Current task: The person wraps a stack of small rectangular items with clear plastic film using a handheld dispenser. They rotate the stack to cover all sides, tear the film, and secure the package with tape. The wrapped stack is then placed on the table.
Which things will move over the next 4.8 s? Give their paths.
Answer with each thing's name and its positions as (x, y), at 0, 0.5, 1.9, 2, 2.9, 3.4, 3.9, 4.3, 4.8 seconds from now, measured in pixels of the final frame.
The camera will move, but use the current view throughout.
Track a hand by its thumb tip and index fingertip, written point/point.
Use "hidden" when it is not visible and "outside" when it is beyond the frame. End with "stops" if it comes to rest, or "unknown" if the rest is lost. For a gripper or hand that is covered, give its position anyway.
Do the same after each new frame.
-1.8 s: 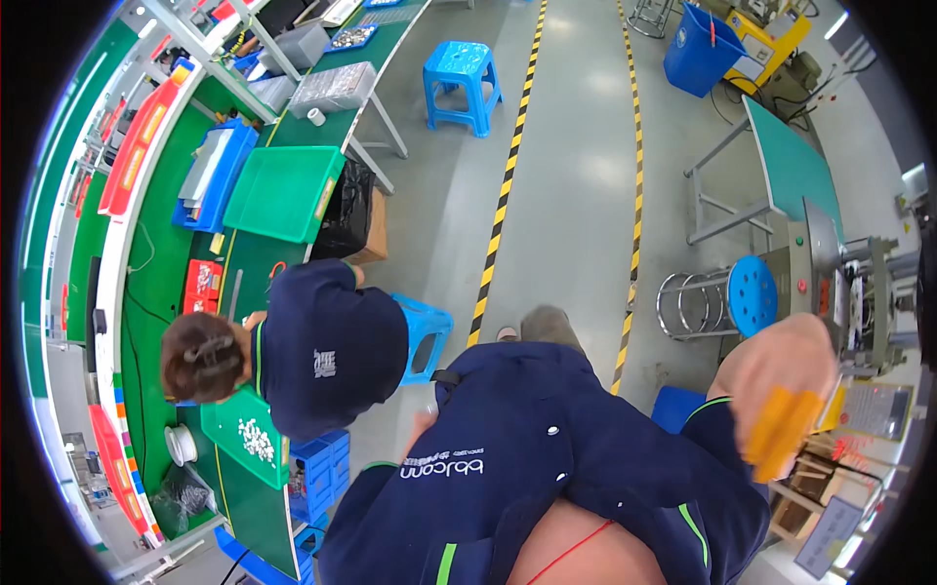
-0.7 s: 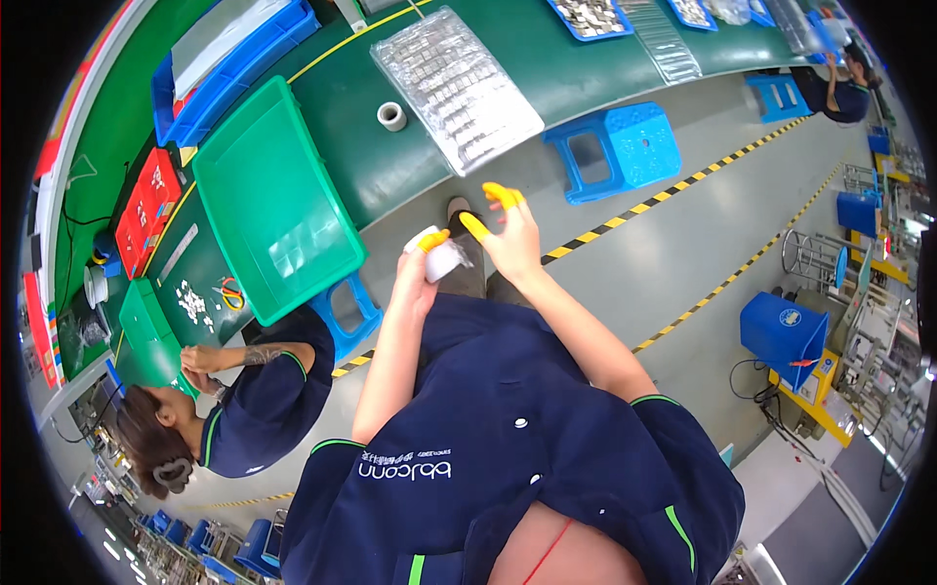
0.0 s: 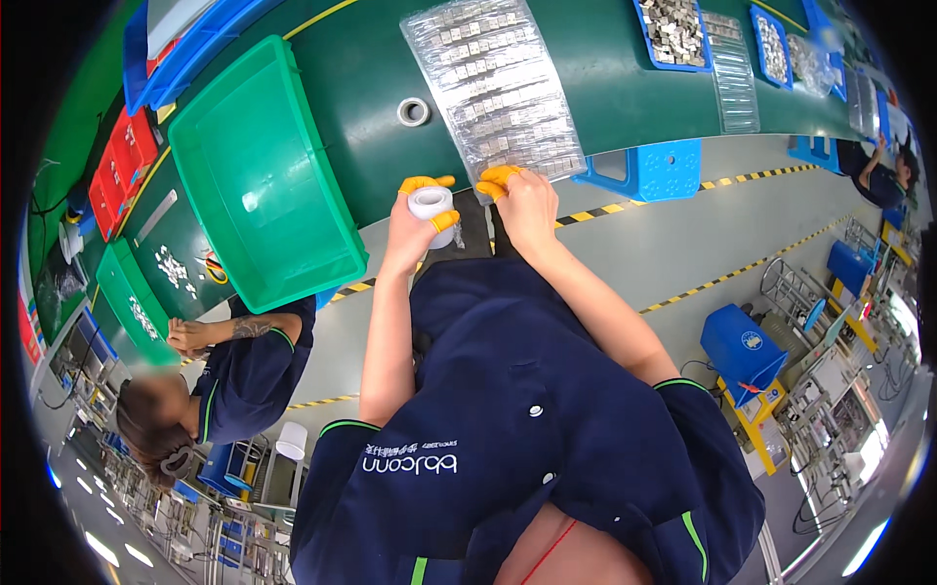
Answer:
white roll of stretch film: (432, 211) (455, 211) (447, 202) (443, 205) (455, 254) (450, 252) (444, 270) stops
left hand: (455, 212)/(437, 185) (463, 193)/(464, 187) (441, 191)/(456, 175) (439, 195)/(454, 177) (431, 282)/(478, 192) (400, 283)/(487, 195) (419, 252)/(484, 232) (426, 238)/(506, 223) (391, 244)/(520, 198)
right hand: (501, 189)/(501, 179) (494, 186)/(503, 171) (521, 190)/(522, 183) (524, 192)/(522, 185) (653, 238)/(641, 223) (699, 269)/(685, 242) (734, 302)/(718, 247) (750, 291)/(729, 250) (756, 291)/(739, 246)

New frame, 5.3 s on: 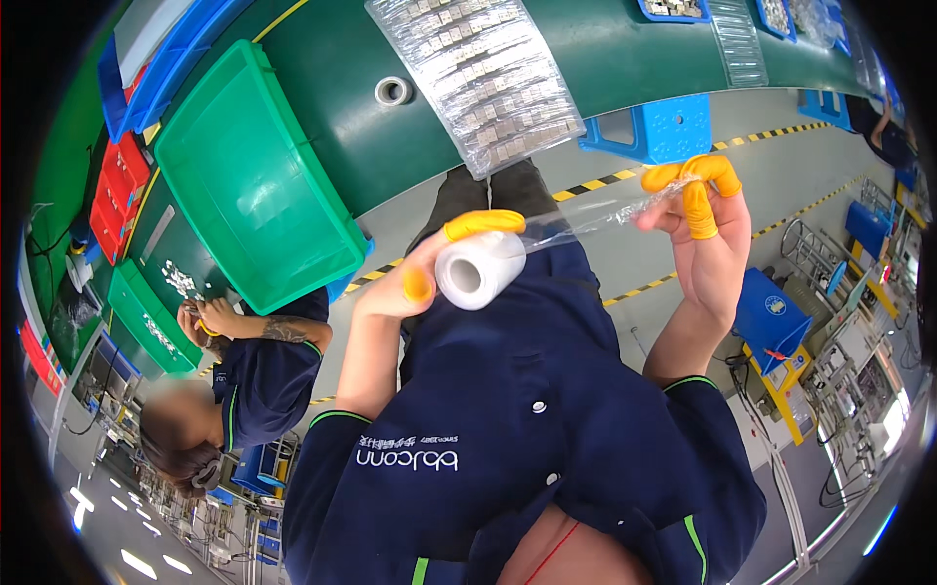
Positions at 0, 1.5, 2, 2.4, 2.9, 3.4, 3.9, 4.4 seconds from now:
white roll of stretch film: (480, 268) (440, 207) (445, 190) (442, 176) (435, 171) stops
left hand: (445, 275)/(511, 214) (465, 214)/(450, 171) (463, 191)/(454, 163) (471, 175)/(449, 156) (459, 168)/(439, 148) (468, 170)/(430, 159) (467, 168)/(440, 158) (449, 161)/(437, 159)
right hand: (701, 189)/(689, 171) (606, 158)/(598, 149) (629, 117)/(619, 103) (632, 104)/(627, 97) (625, 98)/(621, 87) (614, 104)/(609, 94) (586, 118)/(590, 117) (571, 126)/(551, 124)

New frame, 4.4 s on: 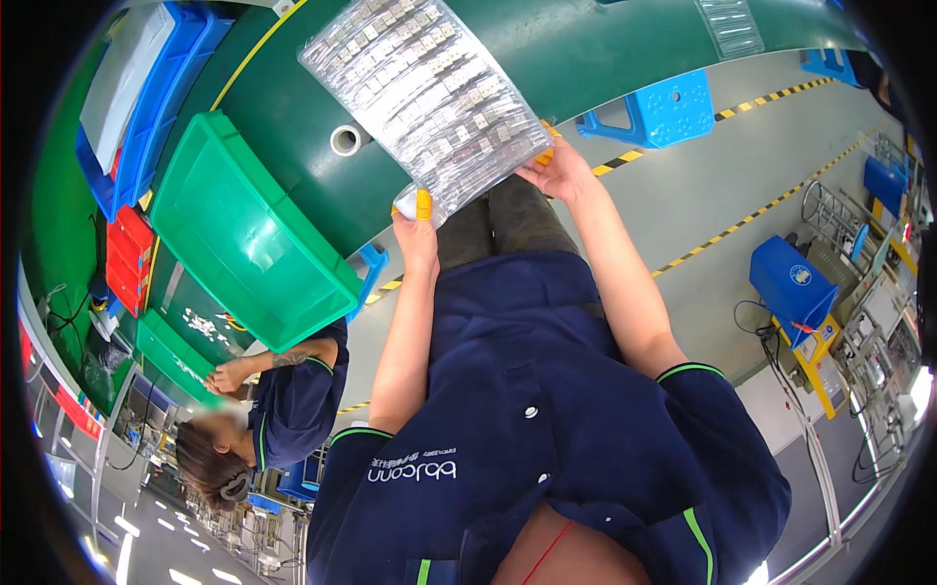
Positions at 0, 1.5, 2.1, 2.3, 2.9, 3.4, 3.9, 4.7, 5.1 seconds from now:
stack of clear trays of metal parts: (426, 102) (441, 116) (453, 124) (453, 123) (457, 125) (454, 129) (440, 130) (416, 113) (445, 98)
white roll of stretch film: (411, 205) (431, 227) (444, 221) (439, 216) hidden hidden hidden hidden (519, 164)
left hand: (421, 192)/(414, 187) (439, 222)/(439, 207) (446, 216)/(452, 190) (448, 216)/(442, 190) (459, 193)/(462, 182) (470, 188)/(478, 177) (452, 210)/(449, 204) (555, 190)/(545, 159) (552, 199)/(541, 158)
right hand: (546, 129)/(525, 130) (542, 147)/(517, 145) (538, 138)/(507, 141) (537, 137)/(505, 142) (526, 137)/(500, 146) (509, 151)/(476, 172) (510, 141)/(481, 151) (509, 176)/(485, 164) (531, 174)/(499, 146)

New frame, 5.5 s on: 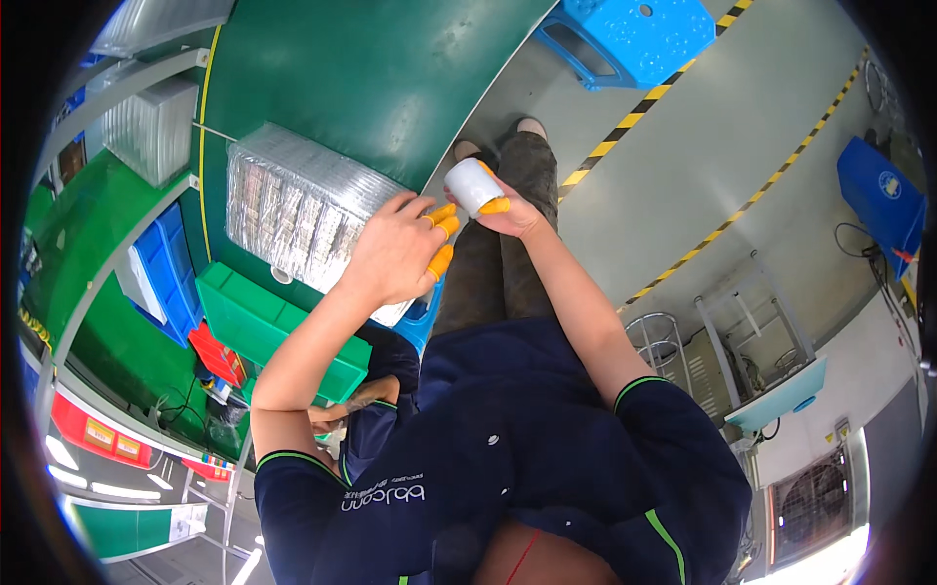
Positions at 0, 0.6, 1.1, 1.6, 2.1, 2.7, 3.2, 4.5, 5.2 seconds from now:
stack of clear trays of metal parts: (312, 214) (312, 212) (317, 210) (322, 207) (326, 208) (323, 209) (323, 209) (361, 178) (375, 181)
white roll of stretch film: (474, 187) (474, 164) (480, 156) (485, 156) (449, 183) (388, 285) (364, 312) (388, 302) (421, 264)
left hand: (440, 251)/(440, 229) (432, 253)/(441, 223) (435, 248)/(439, 225) (445, 251)/(441, 233) (433, 245)/(427, 236) (341, 281)/(341, 251) (386, 312)/(360, 288) (384, 298)/(374, 281) (414, 262)/(411, 248)
right hand: (488, 198)/(463, 163) (472, 153)/(455, 140) (474, 147)/(471, 141) (482, 147)/(488, 135) (439, 181)/(447, 161) (383, 280)/(378, 250) (408, 332)/(368, 292) (423, 224)/(456, 169) (456, 203)/(461, 175)

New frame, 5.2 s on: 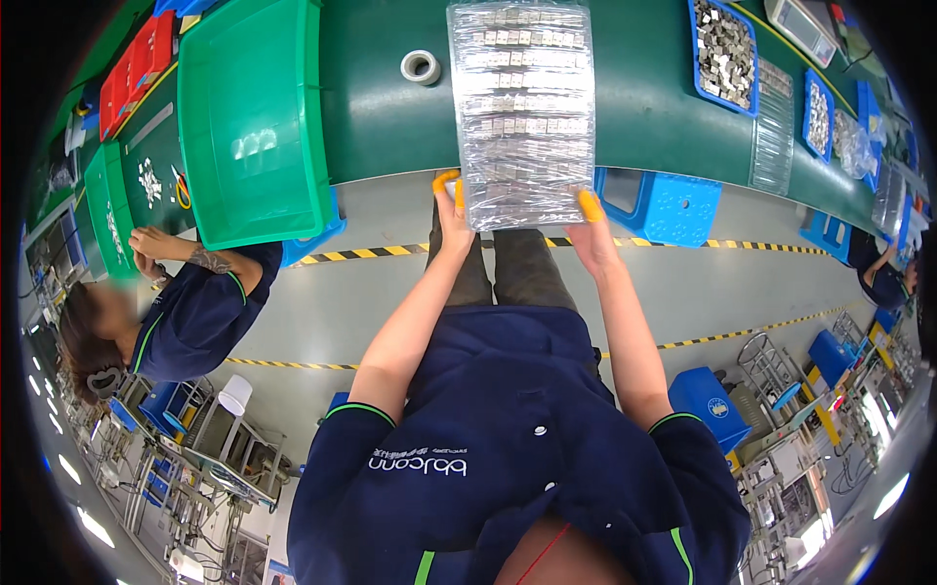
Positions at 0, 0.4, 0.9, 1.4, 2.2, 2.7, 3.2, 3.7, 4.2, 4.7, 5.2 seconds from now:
stack of clear trays of metal parts: (523, 114) (506, 117) (490, 125) (476, 125) (449, 119) (454, 117) (448, 117) (459, 118) (486, 105) stops
white roll of stretch film: (454, 193) hidden hidden hidden (549, 202) (566, 205) (602, 212) (625, 228) (528, 238) (654, 247) (512, 267)
left hand: (462, 186)/(453, 175) (465, 183)/(462, 171) (444, 182)/(436, 176) (459, 189)/(462, 178) (422, 197)/(429, 183) (432, 193)/(430, 182) (426, 196)/(427, 183) (441, 194)/(438, 184) (452, 196)/(466, 193) (466, 185)/(467, 170) (455, 193)/(467, 187)
right hand: (586, 192)/(572, 177) (505, 175)/(473, 172) (535, 174)/(515, 160) (538, 203)/(518, 174) (551, 213)/(530, 172) (560, 224)/(570, 174) (622, 232)/(592, 177) (621, 257)/(629, 196) (524, 254)/(538, 214) (650, 252)/(669, 207) (505, 276)/(525, 225)

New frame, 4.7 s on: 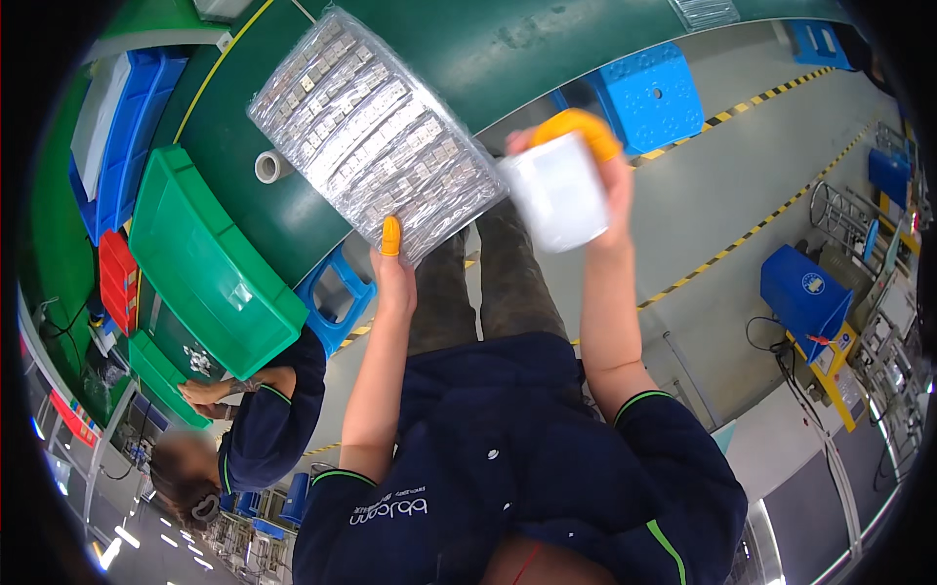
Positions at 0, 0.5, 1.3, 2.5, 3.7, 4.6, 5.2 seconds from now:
stack of clear trays of metal parts: (375, 136) (375, 135) (372, 136) (387, 130) (432, 111) (419, 125) (411, 136)
white roll of stretch film: (555, 192) (401, 312) (376, 268) (359, 246) (386, 235) hidden hidden
left hand: (387, 227)/(390, 209) (386, 238)/(404, 221) (393, 264)/(375, 249) (367, 242)/(344, 237) (384, 233)/(370, 227) (422, 238)/(403, 221) (413, 242)/(401, 222)
right hand: (549, 203)/(548, 128) (410, 321)/(382, 269) (400, 280)/(373, 248) (471, 182)/(461, 166) (450, 168)/(425, 180) (466, 164)/(439, 175) (488, 159)/(460, 165)

